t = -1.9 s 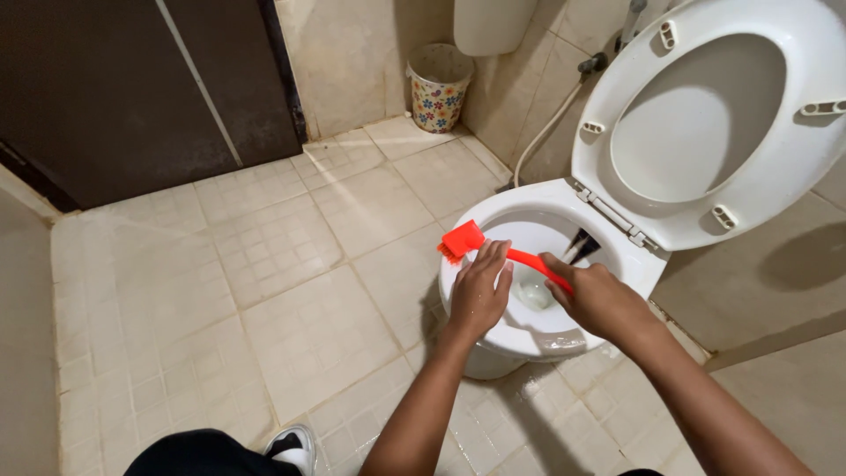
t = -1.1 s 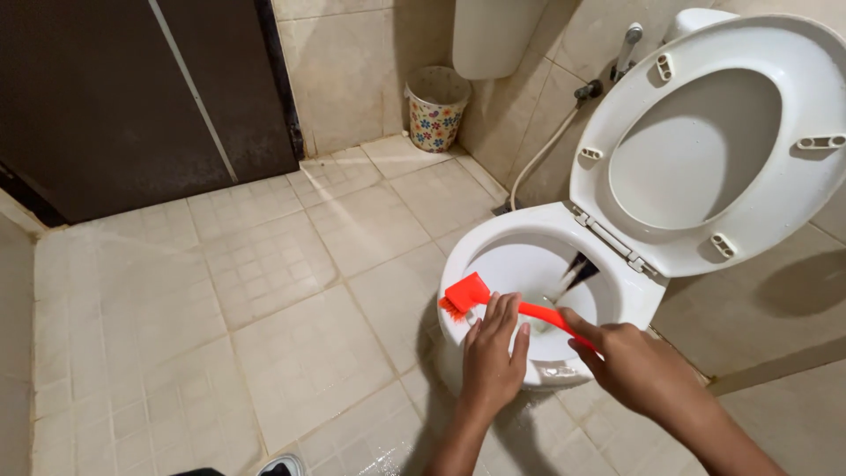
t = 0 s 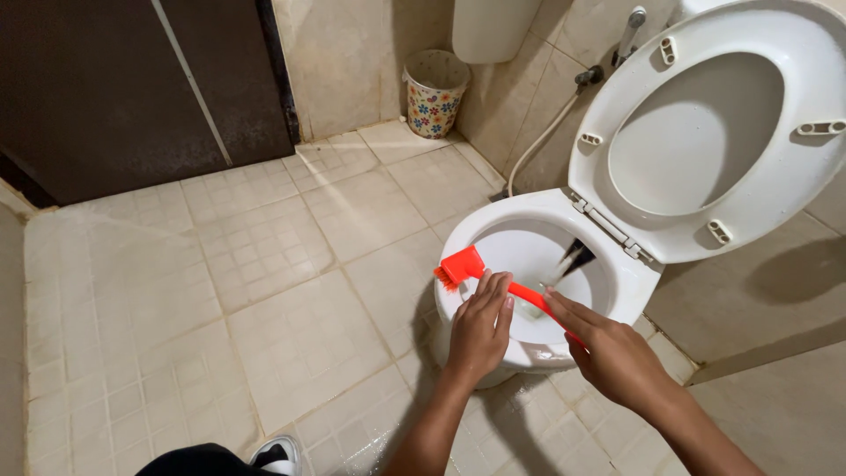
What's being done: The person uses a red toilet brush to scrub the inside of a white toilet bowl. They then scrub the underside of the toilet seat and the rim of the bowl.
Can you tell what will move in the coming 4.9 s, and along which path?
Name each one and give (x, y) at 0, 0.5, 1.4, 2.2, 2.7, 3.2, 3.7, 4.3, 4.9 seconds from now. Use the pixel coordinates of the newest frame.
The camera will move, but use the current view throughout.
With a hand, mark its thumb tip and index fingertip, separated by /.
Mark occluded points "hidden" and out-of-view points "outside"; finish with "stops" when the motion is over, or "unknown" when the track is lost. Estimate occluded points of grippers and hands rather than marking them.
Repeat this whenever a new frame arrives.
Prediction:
red toilet brush: (516, 288) (507, 272) (509, 278) (528, 306) (516, 279) (518, 280) (516, 285) (503, 264) (504, 267)
left hand: (509, 301)/(508, 276) (501, 282)/(500, 260) (504, 291)/(500, 266) (523, 326)/(519, 294) (510, 293)/(509, 268) (510, 294)/(510, 270) (510, 300)/(508, 275) (497, 275)/(495, 252) (498, 279)/(496, 255)
right hand: (575, 343)/(538, 290) (579, 319)/(535, 276) (579, 322)/(538, 284) (604, 358)/(559, 307) (587, 326)/(546, 283) (587, 328)/(547, 286) (588, 336)/(545, 292) (570, 310)/(531, 272) (570, 318)/(529, 275)

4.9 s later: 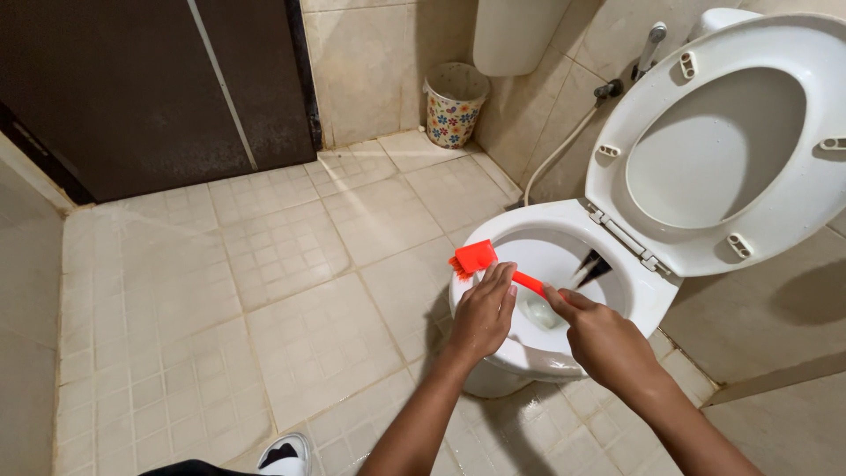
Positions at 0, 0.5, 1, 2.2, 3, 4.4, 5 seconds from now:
red toilet brush: (520, 276) (525, 293) (528, 303) (524, 258) (529, 238) (528, 328) (580, 397)
left hand: (513, 288)/(512, 265) (520, 307)/(517, 282) (524, 318)/(518, 291) (516, 269)/(515, 248) (520, 246)/(524, 229) (509, 339)/(527, 317) (557, 405)/(582, 381)
right hand: (585, 331)/(545, 285) (598, 351)/(554, 303) (607, 348)/(565, 312) (588, 312)/(546, 261) (576, 297)/(549, 247) (585, 415)/(555, 347) outside/(605, 424)

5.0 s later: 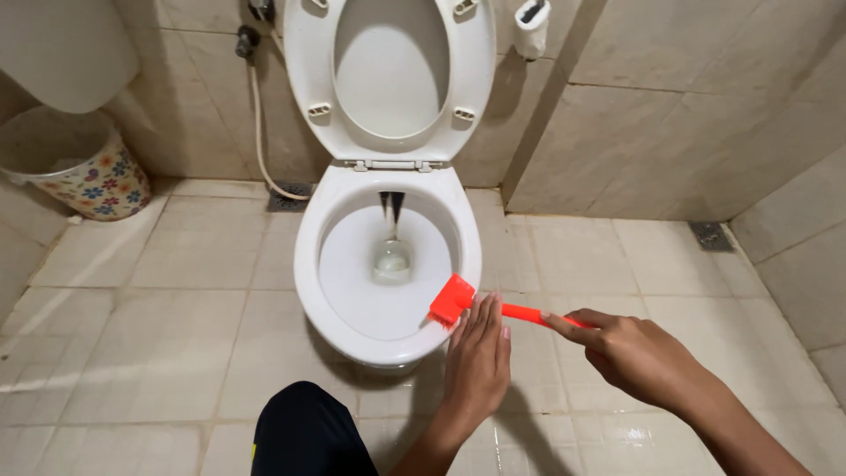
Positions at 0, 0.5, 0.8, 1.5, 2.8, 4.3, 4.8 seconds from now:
red toilet brush: (509, 311) (524, 295) (525, 271) (522, 276) (509, 254) (511, 236) (512, 240)
left hand: (504, 332)/(496, 297) (516, 309)/(509, 282) (519, 281)/(512, 260) (511, 283)/(510, 265) (499, 254)/(497, 240) (501, 240)/(497, 225) (501, 241)/(498, 226)
right hand: (604, 353)/(538, 310) (580, 337)/(549, 302) (569, 316)/(547, 282) (564, 324)/(544, 284) (544, 294)/(532, 261) (551, 273)/(531, 240) (546, 281)/(531, 248)

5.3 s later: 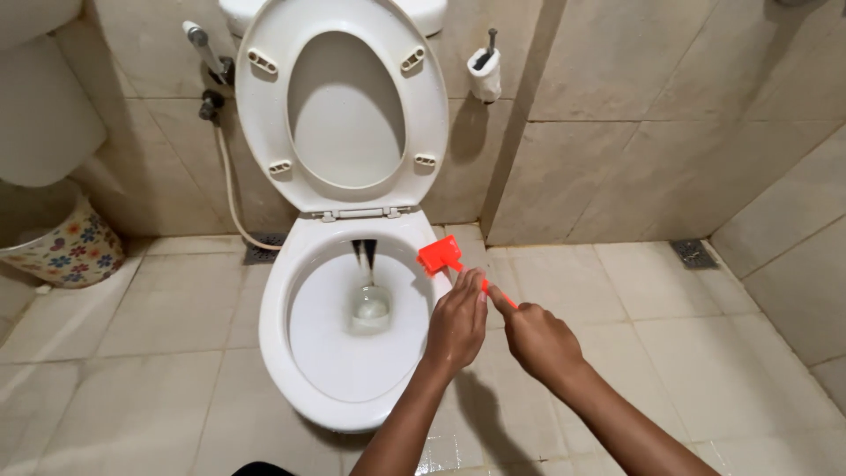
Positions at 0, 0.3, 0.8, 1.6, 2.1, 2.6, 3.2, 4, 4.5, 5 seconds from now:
red toilet brush: (482, 284) (487, 296) (483, 290) (449, 246) (450, 251) (456, 258) (452, 251) (450, 195) (450, 179) (442, 135)
left hand: (482, 294)/(479, 272) (486, 308)/(484, 286) (479, 299)/(480, 280) (448, 255)/(449, 240) (449, 259)/(450, 245) (454, 265)/(458, 250) (454, 265)/(456, 247) (466, 235)/(463, 203) (464, 227)/(462, 194) (457, 188)/(455, 153)
right hand: (515, 325)/(496, 284) (520, 334)/(499, 297) (510, 329)/(492, 291) (484, 284)/(457, 250) (489, 291)/(461, 253) (498, 298)/(469, 261) (466, 283)/(471, 257) (486, 252)/(478, 271) (474, 245)/(472, 258) (467, 207)/(457, 222)

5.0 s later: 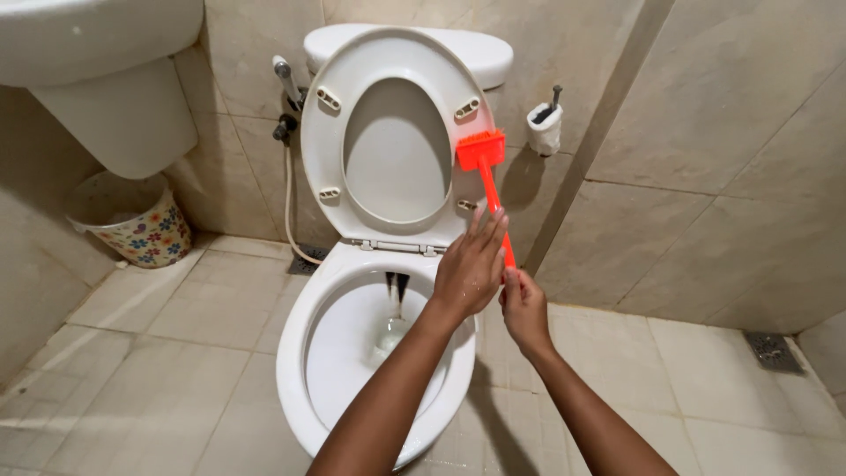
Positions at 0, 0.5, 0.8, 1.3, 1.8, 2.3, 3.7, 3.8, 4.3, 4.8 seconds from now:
red toilet brush: (493, 197) (494, 234) (492, 236) (496, 213) (496, 214) (496, 219) (499, 215) (499, 199) (493, 246) (454, 267)
left hand: (500, 252)/(503, 218) (504, 289)/(505, 256) (500, 287)/(501, 255) (504, 266)/(507, 231) (504, 268)/(507, 234) (506, 273)/(507, 239) (511, 264)/(511, 229) (513, 249)/(512, 212) (506, 295)/(504, 259) (470, 312)/(463, 273)
right hand: (509, 270)/(498, 283) (513, 302)/(509, 325) (509, 301)/(505, 327) (516, 280)/(513, 307) (517, 284)/(515, 308) (520, 285)/(521, 312) (523, 279)/(520, 307) (526, 262)/(521, 294) (518, 303)/(524, 333) (482, 324)/(480, 342)

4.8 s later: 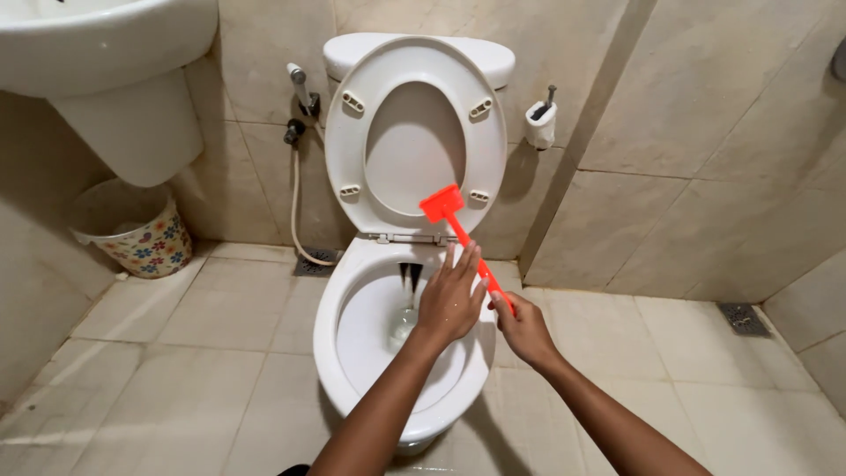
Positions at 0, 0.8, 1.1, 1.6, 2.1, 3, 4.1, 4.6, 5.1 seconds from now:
red toilet brush: (467, 243) (406, 288) (390, 288) (387, 282) (392, 283) (423, 281) (424, 282) (424, 278) (406, 279)
left hand: (485, 282)/(475, 248) (426, 311)/(413, 282) (402, 303)/(389, 278) (392, 296)/(390, 277) (392, 294)/(391, 274) (427, 294)/(423, 277) (424, 281)/(419, 266) (424, 274)/(418, 261) (412, 290)/(404, 270)
right hand: (495, 294)/(492, 312) (441, 319)/(437, 334) (414, 314)/(404, 320) (397, 312)/(389, 318) (395, 310)/(389, 321) (431, 315)/(423, 331) (428, 301)/(424, 317) (426, 298)/(419, 313) (416, 313)/(416, 334)

